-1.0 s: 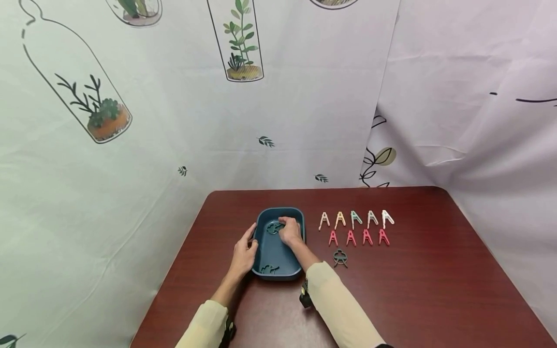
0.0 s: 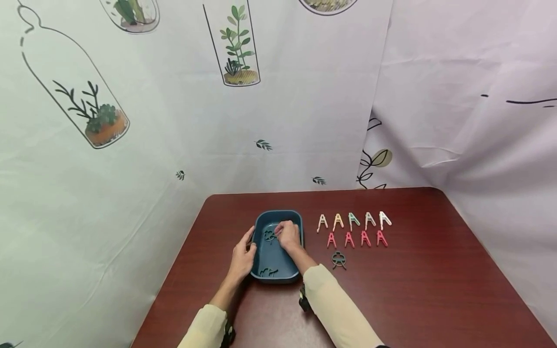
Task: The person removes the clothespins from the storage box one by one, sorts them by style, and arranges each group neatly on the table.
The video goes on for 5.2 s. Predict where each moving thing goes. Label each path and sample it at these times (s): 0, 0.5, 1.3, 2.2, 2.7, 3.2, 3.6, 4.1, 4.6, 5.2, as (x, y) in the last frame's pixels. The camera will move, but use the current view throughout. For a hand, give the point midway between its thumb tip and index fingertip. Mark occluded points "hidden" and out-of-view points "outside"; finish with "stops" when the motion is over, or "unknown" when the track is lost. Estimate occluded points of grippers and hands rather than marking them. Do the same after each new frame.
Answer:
dark green flower-shaped clip: (270, 236) (270, 237) (267, 231) (286, 219) (322, 214) (352, 228) (362, 246) (363, 255) stops
right hand: (273, 236) (271, 232) (267, 227) (288, 214) (328, 211) (360, 230) (369, 249) (370, 261) (370, 268) (369, 270)

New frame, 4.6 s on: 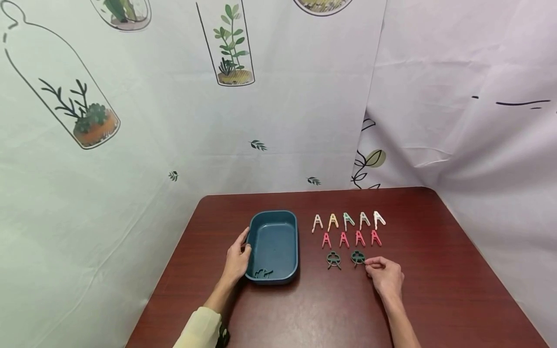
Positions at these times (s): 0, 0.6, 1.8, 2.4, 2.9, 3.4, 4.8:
right hand: (365, 268) (364, 269) (386, 248) (343, 203) (282, 219) (258, 248) (259, 270)

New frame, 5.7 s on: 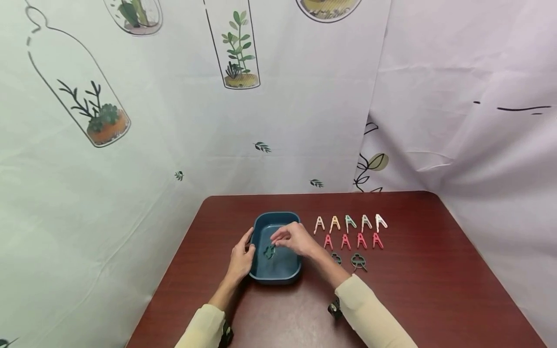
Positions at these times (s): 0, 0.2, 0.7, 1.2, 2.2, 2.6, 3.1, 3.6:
dark green flower-shaped clip: (269, 252) (279, 246) (316, 229) (356, 225) (379, 252) (378, 257) stops
right hand: (269, 245) (279, 238) (321, 226) (365, 227) (386, 259) (386, 265) (387, 268) (386, 270)

